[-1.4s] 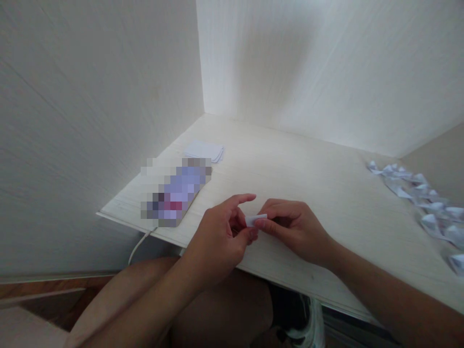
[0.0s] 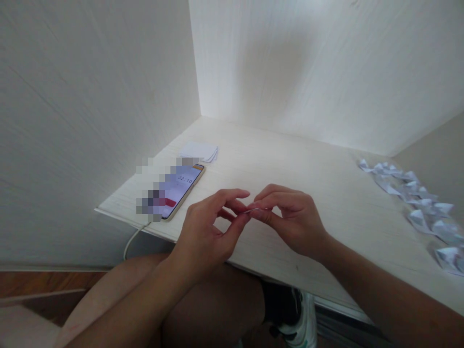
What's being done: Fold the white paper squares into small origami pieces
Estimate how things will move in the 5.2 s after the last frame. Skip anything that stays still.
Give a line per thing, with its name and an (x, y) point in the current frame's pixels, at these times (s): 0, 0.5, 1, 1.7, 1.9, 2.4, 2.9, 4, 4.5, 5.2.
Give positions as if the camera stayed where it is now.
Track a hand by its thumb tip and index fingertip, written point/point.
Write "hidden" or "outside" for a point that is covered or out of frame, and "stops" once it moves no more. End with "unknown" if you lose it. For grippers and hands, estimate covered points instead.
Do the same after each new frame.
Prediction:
small folded white paper: (249, 212) (249, 210) (243, 205) (246, 208) (247, 213) (250, 217) (261, 226) (249, 215) (245, 215) (244, 213)
left hand: (247, 212)/(249, 195) (249, 205)/(243, 195) (246, 202)/(235, 190) (246, 211)/(248, 201) (245, 212)/(249, 203) (247, 216)/(250, 208) (257, 226)/(253, 184) (249, 214)/(243, 189) (244, 208)/(243, 206) (243, 212)/(242, 202)
right hand: (248, 212)/(247, 214) (249, 205)/(250, 211) (243, 214)/(252, 218) (243, 213)/(238, 195) (264, 180)/(254, 181) (270, 178)/(256, 179) (278, 170)/(249, 180) (253, 205)/(248, 192) (244, 212)/(244, 201) (245, 212)/(240, 200)

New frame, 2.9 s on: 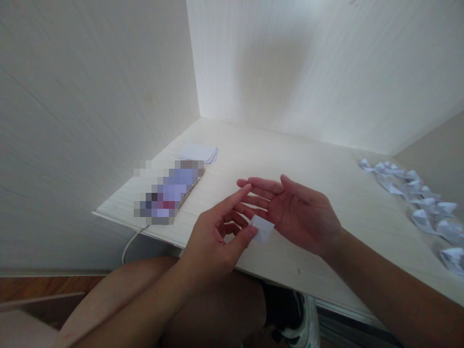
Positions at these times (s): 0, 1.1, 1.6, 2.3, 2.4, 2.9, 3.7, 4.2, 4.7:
small folded white paper: (262, 228) (249, 216) (245, 217) (244, 214) (243, 211) (250, 199) (247, 202) (249, 202) (251, 200)
left hand: (257, 228)/(253, 185) (249, 216)/(243, 190) (243, 209)/(242, 207) (243, 213)/(242, 203) (243, 213)/(240, 203) (235, 202)/(243, 206) (247, 209)/(248, 190) (249, 212)/(253, 196) (250, 213)/(248, 200)
right hand: (278, 171)/(249, 181) (252, 206)/(248, 193) (243, 214)/(244, 202) (245, 214)/(240, 201) (246, 211)/(243, 197) (251, 209)/(256, 181) (246, 219)/(247, 203) (251, 217)/(249, 205) (259, 208)/(251, 204)

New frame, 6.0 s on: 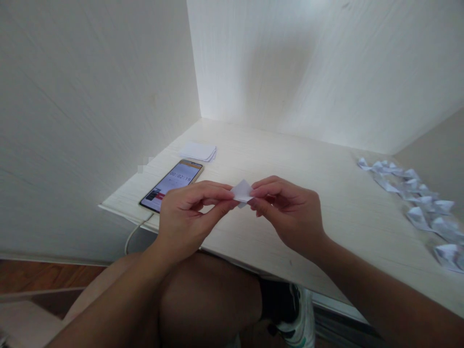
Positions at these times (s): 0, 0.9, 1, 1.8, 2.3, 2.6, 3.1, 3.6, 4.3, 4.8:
left hand: (236, 200)/(237, 199) (239, 196)/(233, 190) (239, 195)/(233, 189) (239, 192)/(234, 188) (238, 194)/(233, 190) (238, 194)/(233, 190) (239, 194)/(234, 188) (238, 194)/(234, 188) (239, 189)/(233, 185) (255, 201)/(248, 195)
right hand: (248, 200)/(248, 199) (247, 200)/(257, 191) (248, 199)/(257, 190) (244, 196)/(246, 187) (246, 198)/(247, 189) (246, 199)/(247, 190) (246, 198)/(248, 191) (244, 198)/(246, 192) (246, 195)/(245, 189) (248, 195)/(248, 188)

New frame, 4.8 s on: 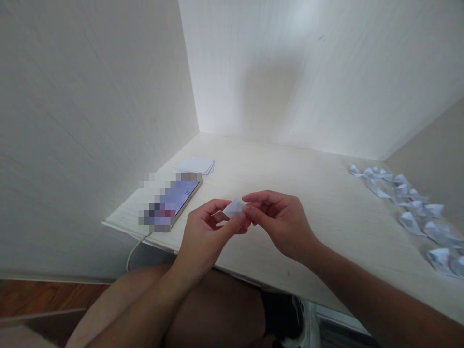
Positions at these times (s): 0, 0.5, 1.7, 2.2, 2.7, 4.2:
left hand: (249, 214)/(243, 208) (246, 213)/(237, 222) (232, 206)/(228, 215) (240, 206)/(231, 212) (243, 215)/(241, 209) (243, 210)/(238, 207)
right hand: (242, 209)/(242, 202) (239, 211)/(237, 200) (231, 210)/(228, 195) (244, 207)/(242, 192) (241, 214)/(237, 207) (240, 208)/(241, 211)

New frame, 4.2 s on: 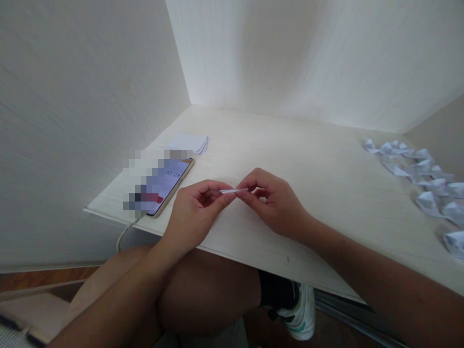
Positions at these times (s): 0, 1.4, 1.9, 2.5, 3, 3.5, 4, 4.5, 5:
small folded white paper: (233, 191) (234, 192) (231, 193) (235, 195) (237, 197) (236, 197) (234, 201) (233, 196) (232, 189)
left hand: (239, 194)/(234, 190) (237, 193)/(235, 191) (237, 193)/(236, 194) (237, 194)/(236, 196) (237, 197)/(236, 202) (234, 194)/(234, 197) (232, 195)/(228, 204) (239, 198)/(239, 187) (232, 186)/(234, 185)
right hand: (236, 192)/(237, 195) (235, 191)/(236, 195) (236, 191)/(235, 197) (242, 191)/(240, 198) (243, 195)/(240, 204) (242, 194)/(242, 202) (238, 198)/(246, 206) (237, 195)/(244, 200) (230, 197)/(231, 193)

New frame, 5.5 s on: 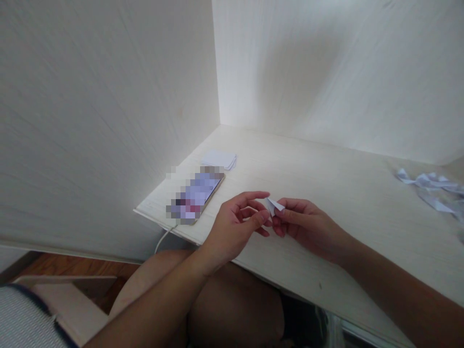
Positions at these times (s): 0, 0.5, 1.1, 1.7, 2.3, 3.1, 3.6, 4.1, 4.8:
small folded white paper: (273, 206) (277, 218) (277, 217) (273, 215) (274, 212) (276, 210) (277, 218) (277, 222) (280, 231)
left hand: (276, 211)/(269, 197) (283, 224)/(279, 212) (281, 225)/(279, 207) (277, 222)/(277, 206) (272, 207)/(270, 204) (272, 204)/(275, 205) (281, 212)/(272, 214) (281, 214)/(274, 212) (284, 223)/(275, 218)
right hand: (274, 213)/(274, 219) (281, 215)/(296, 237) (282, 214)/(302, 235) (277, 214)/(294, 237) (277, 204)/(276, 228) (287, 206)/(276, 207) (275, 215)/(275, 216) (276, 216)/(279, 223) (278, 223)/(281, 226)

